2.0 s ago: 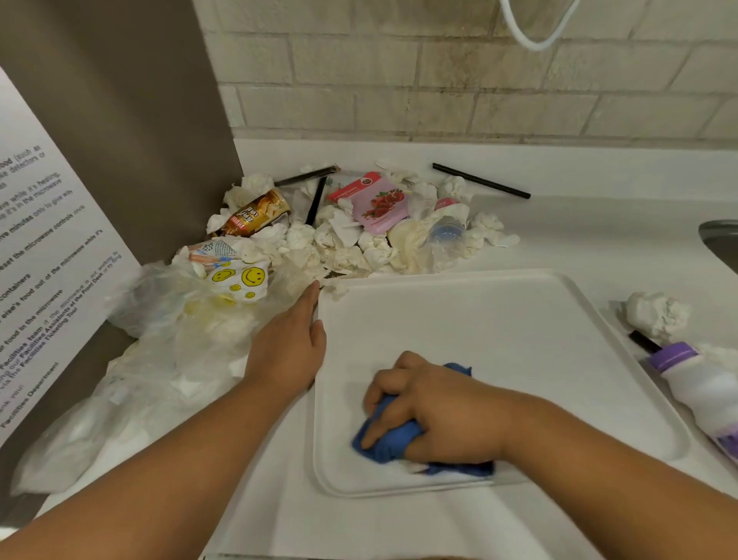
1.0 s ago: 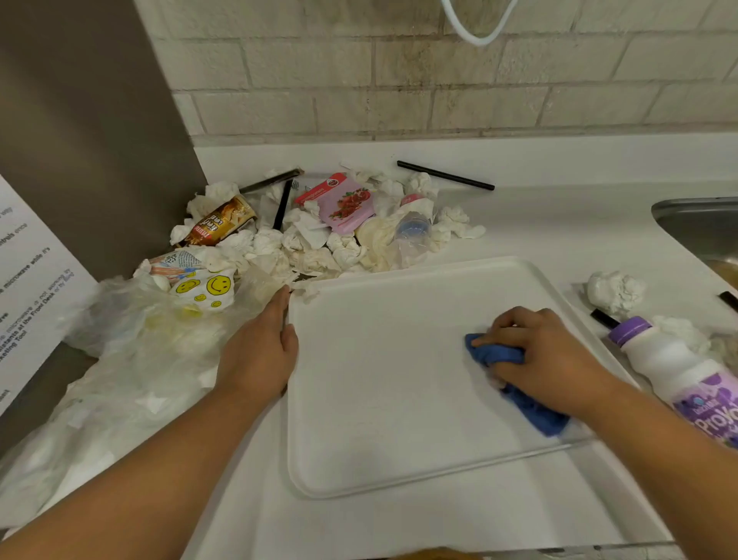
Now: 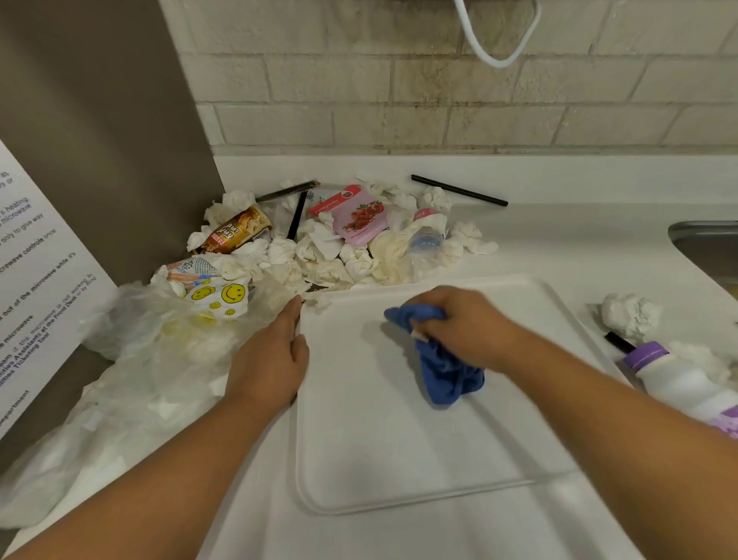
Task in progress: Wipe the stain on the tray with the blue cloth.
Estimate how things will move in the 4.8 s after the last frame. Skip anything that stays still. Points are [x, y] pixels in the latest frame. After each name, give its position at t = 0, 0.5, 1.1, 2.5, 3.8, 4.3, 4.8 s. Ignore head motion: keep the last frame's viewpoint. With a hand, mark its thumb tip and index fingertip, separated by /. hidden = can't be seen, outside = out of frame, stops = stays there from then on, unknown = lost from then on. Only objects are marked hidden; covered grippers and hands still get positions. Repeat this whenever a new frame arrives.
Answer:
blue cloth: [442, 358] [555, 229] [426, 351] [439, 335] [381, 392] [525, 402] [559, 391]
right hand: [419, 321]/[401, 321] [579, 52]/[564, 67] [394, 313]/[367, 311] [429, 327]/[418, 305] [363, 421]/[349, 391] [509, 416]/[479, 395] [532, 385]/[509, 359]

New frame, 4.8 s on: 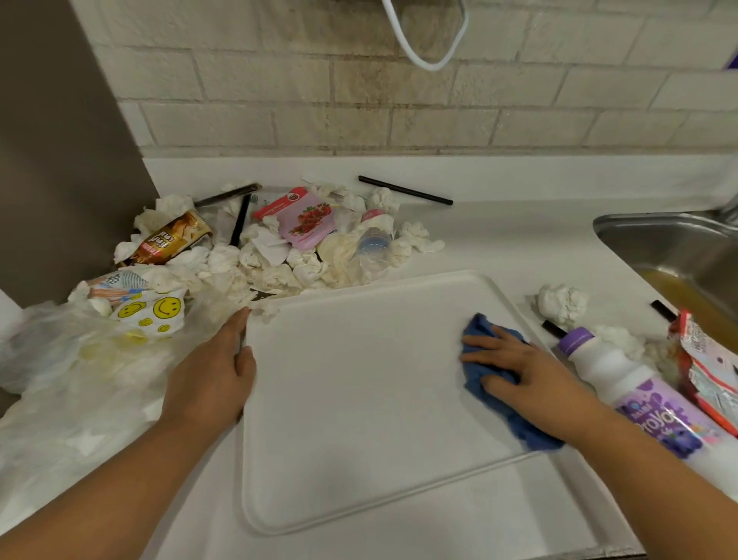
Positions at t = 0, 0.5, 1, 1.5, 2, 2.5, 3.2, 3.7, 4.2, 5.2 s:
blue cloth: [502, 381] [512, 386] [470, 354] [347, 334] [348, 337] [375, 341] [284, 359] [360, 461] [398, 416] [495, 336]
left hand: [248, 344]/[244, 300] [246, 346]/[246, 304] [247, 350]/[235, 297] [246, 352]/[233, 296] [246, 351]/[231, 294] [245, 345]/[234, 296] [241, 341]/[230, 290] [247, 342]/[236, 296] [256, 350]/[239, 302] [253, 347]/[244, 302]
right hand: [477, 377]/[456, 354] [503, 383]/[489, 375] [467, 360]/[459, 354] [340, 340]/[338, 345] [345, 348]/[339, 344] [366, 346]/[358, 336] [279, 362]/[254, 345] [362, 471]/[340, 483] [417, 440]/[375, 428] [495, 353]/[484, 327]

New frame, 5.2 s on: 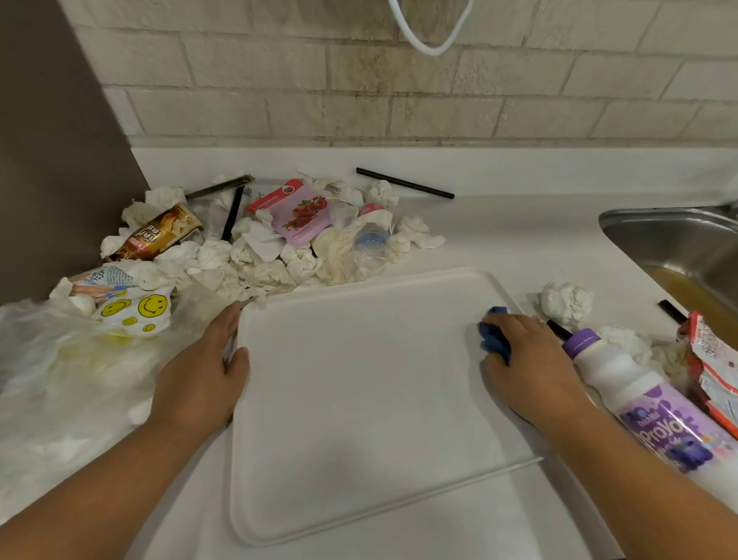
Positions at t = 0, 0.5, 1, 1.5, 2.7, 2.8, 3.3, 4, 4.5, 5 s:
blue cloth: [496, 337] [350, 310] [460, 320] [262, 352] [347, 492] [297, 512] [489, 406] [540, 451] outside hidden
left hand: [243, 347]/[234, 300] [244, 347]/[235, 298] [243, 341]/[233, 294] [236, 336]/[230, 288] [237, 337]/[235, 290] [236, 337]/[234, 290] [238, 337]/[237, 289] [250, 377]/[246, 342] [441, 493]/[408, 400] outside
right hand: [497, 355]/[485, 327] [352, 325]/[341, 307] [454, 313]/[449, 311] [264, 358]/[250, 341] [353, 496]/[329, 499] [317, 506]/[283, 514] [475, 385]/[448, 362] [497, 393]/[472, 367] [564, 450]/[551, 426] outside/[737, 553]

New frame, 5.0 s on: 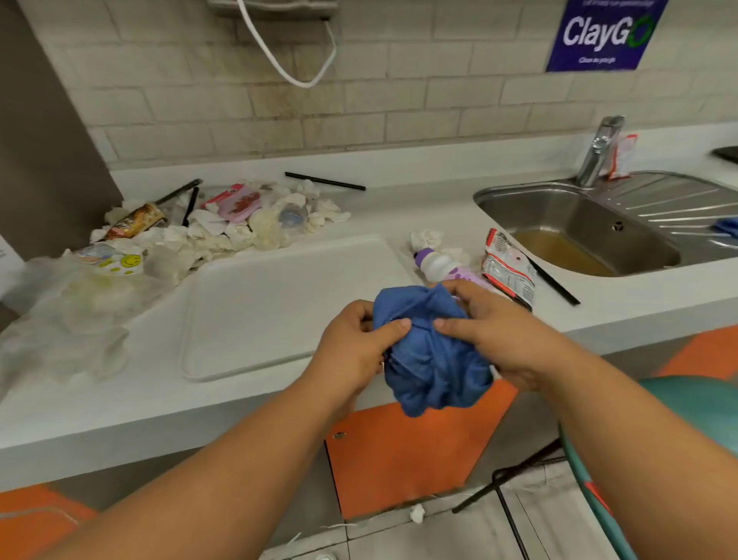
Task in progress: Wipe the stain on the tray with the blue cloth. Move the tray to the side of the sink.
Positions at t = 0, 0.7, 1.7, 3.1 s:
blue cloth: [430, 350] [640, 444] [708, 436] hidden
left hand: [408, 319]/[398, 316] [442, 377]/[449, 367] [256, 325]/[258, 314] [175, 350]/[179, 356]
right hand: [430, 323]/[419, 293] [622, 383]/[636, 402] [484, 326]/[470, 323] [410, 319]/[418, 301]

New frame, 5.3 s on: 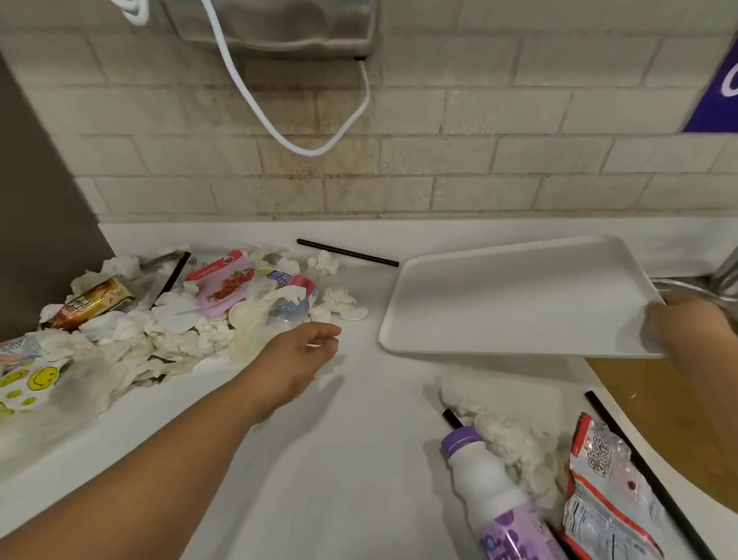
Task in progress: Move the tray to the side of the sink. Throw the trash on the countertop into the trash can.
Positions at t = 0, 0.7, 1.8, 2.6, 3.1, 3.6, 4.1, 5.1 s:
white plastic tray: [521, 303] [456, 310] [448, 312] [440, 315] stops
white bottle with purple cap: [498, 508] [498, 508] [498, 508] [498, 508] [509, 519] [413, 522] [349, 501] [344, 515]
black plastic straw: [652, 476] [652, 476] [652, 476] [652, 476] [652, 476] [652, 476] [652, 476] [655, 459]
left hand: [335, 343]/[344, 327] [350, 343]/[354, 345] [351, 367]/[358, 356] [294, 437]/[307, 431] [302, 494]/[318, 489] [393, 520]/[403, 520] [350, 499]/[333, 447] [340, 503]/[329, 457]
right hand: [652, 310]/[647, 307] [569, 340]/[563, 317] [540, 312]/[532, 306] [479, 413]/[469, 405] [469, 510]/[503, 465] [383, 543]/[413, 465] [681, 499]/[675, 472] [614, 515]/[653, 518]

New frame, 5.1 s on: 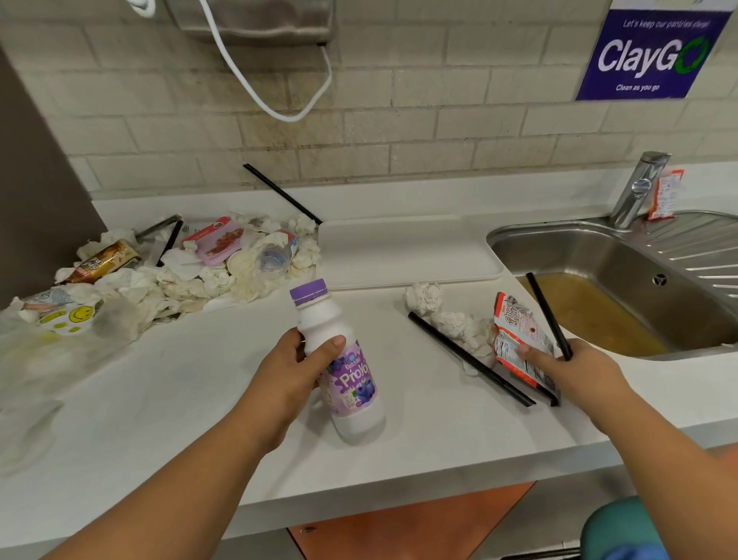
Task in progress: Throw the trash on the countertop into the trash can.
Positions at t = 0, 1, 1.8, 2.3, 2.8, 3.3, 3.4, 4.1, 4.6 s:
white bottle with purple cap: [341, 365] [281, 378] [42, 521] outside outside outside outside outside outside
red and silver snack wrapper: [525, 344] [433, 302] [235, 387] outside outside outside outside outside outside
black plastic straw: [550, 318] [480, 261] [264, 319] outside outside outside outside outside outside
left hand: [339, 335]/[328, 322] [274, 344]/[245, 308] outside outside outside outside outside outside outside
right hand: [519, 344]/[548, 351] [464, 292]/[462, 286] [274, 363]/[266, 361] outside outside outside outside outside outside

